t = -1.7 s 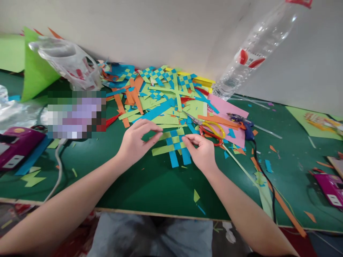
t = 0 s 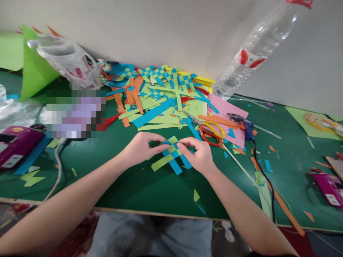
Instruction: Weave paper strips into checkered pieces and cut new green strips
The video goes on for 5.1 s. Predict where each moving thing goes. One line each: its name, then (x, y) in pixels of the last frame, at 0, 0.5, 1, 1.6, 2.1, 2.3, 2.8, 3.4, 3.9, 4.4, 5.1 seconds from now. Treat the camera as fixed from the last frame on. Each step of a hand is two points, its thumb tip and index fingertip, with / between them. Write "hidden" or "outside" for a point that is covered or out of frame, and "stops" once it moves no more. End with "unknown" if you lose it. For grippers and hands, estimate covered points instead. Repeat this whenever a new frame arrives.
green and blue woven paper piece: (171, 151) (168, 143) (169, 147) (169, 149) (168, 148) (166, 143) (160, 130) (145, 116) (148, 116) (152, 118) (142, 113)
red and yellow handled scissors: (204, 127) (204, 127) (204, 127) (204, 127) (204, 127) (203, 125) (204, 126) (203, 122) (194, 135) (194, 135) (197, 129)
left hand: (170, 145)/(166, 143) (167, 141)/(163, 144) (168, 140)/(161, 149) (169, 142)/(156, 151) (167, 143)/(151, 148) (165, 139)/(155, 147) (157, 125)/(157, 131) (141, 113)/(142, 114) (144, 114)/(144, 113) (147, 117)/(147, 116) (138, 112)/(136, 115)
right hand: (179, 145)/(178, 145) (177, 145)/(177, 148) (178, 145)/(174, 138) (177, 145)/(174, 140) (194, 132)/(191, 128) (208, 126)/(209, 123) (203, 128)/(207, 126) (197, 131)/(205, 122) (187, 144)/(190, 129) (186, 145)/(189, 133) (189, 140)/(195, 127)

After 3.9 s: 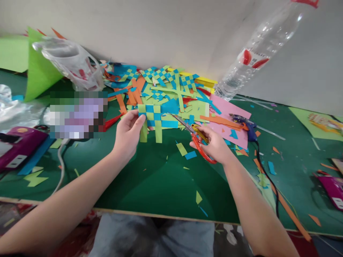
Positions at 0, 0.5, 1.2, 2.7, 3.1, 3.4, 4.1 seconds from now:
green and blue woven paper piece: (151, 116) (154, 119) (144, 114) (150, 116) (146, 112) (146, 114) (152, 116)
red and yellow handled scissors: (196, 136) (196, 136) (199, 130) (193, 141) (198, 132) (192, 142) (189, 147)
left hand: (146, 115)/(146, 114) (149, 118)/(150, 117) (141, 113)/(138, 115) (146, 115)/(142, 116) (142, 114)/(137, 115) (143, 114)/(140, 117) (148, 117)/(142, 118)
right hand: (189, 145)/(192, 130) (188, 146)/(192, 134) (191, 141)/(197, 128) (189, 151)/(191, 142) (190, 143)/(195, 129) (186, 153)/(189, 136) (187, 159)/(187, 146)

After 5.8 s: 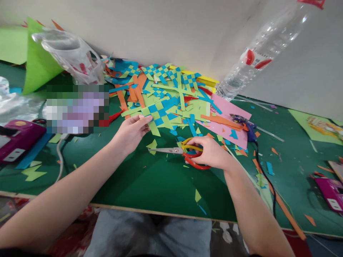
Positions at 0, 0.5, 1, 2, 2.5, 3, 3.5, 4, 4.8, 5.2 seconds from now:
green and blue woven paper piece: (156, 115) (159, 116) (167, 130) (163, 159) (161, 159) (161, 159) (161, 159) (161, 159) (174, 165) (178, 162)
red and yellow handled scissors: (186, 151) (208, 124) (207, 123) (206, 131) stops
left hand: (153, 117)/(147, 121) (154, 119)/(147, 120) (163, 128)/(159, 125) (161, 132)/(167, 132) (160, 131)/(165, 129) (163, 132)/(166, 133) (163, 132)/(165, 133) (162, 132)/(165, 133) (180, 181)/(191, 155) (179, 187)/(194, 160)
right hand: (190, 158)/(186, 150) (199, 131)/(204, 124) (205, 131)/(211, 123) (159, 175)/(155, 149) (156, 193)/(149, 157) (156, 193)/(151, 155) (156, 190)/(150, 156) (155, 190)/(149, 158) (195, 136)/(189, 129) (193, 134)/(188, 126)

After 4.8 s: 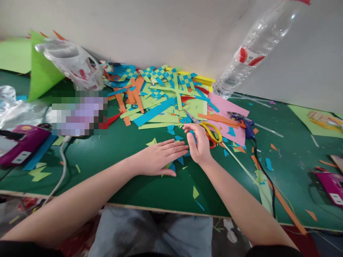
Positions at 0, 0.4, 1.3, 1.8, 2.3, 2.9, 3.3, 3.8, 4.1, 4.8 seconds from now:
green and blue woven paper piece: (170, 163) (173, 159) (173, 159) (173, 159) (173, 152) stops
left hand: (177, 178)/(188, 153) (176, 184)/(191, 158) (180, 179)/(195, 159) (180, 180)/(195, 158) (178, 160)/(189, 147) (164, 122)/(165, 116) (167, 126)/(168, 124) (165, 126)/(166, 126) (166, 127)/(166, 128) (164, 129)/(164, 131)
right hand: (190, 134)/(184, 127) (189, 132)/(184, 125) (213, 111)/(209, 110) unknown

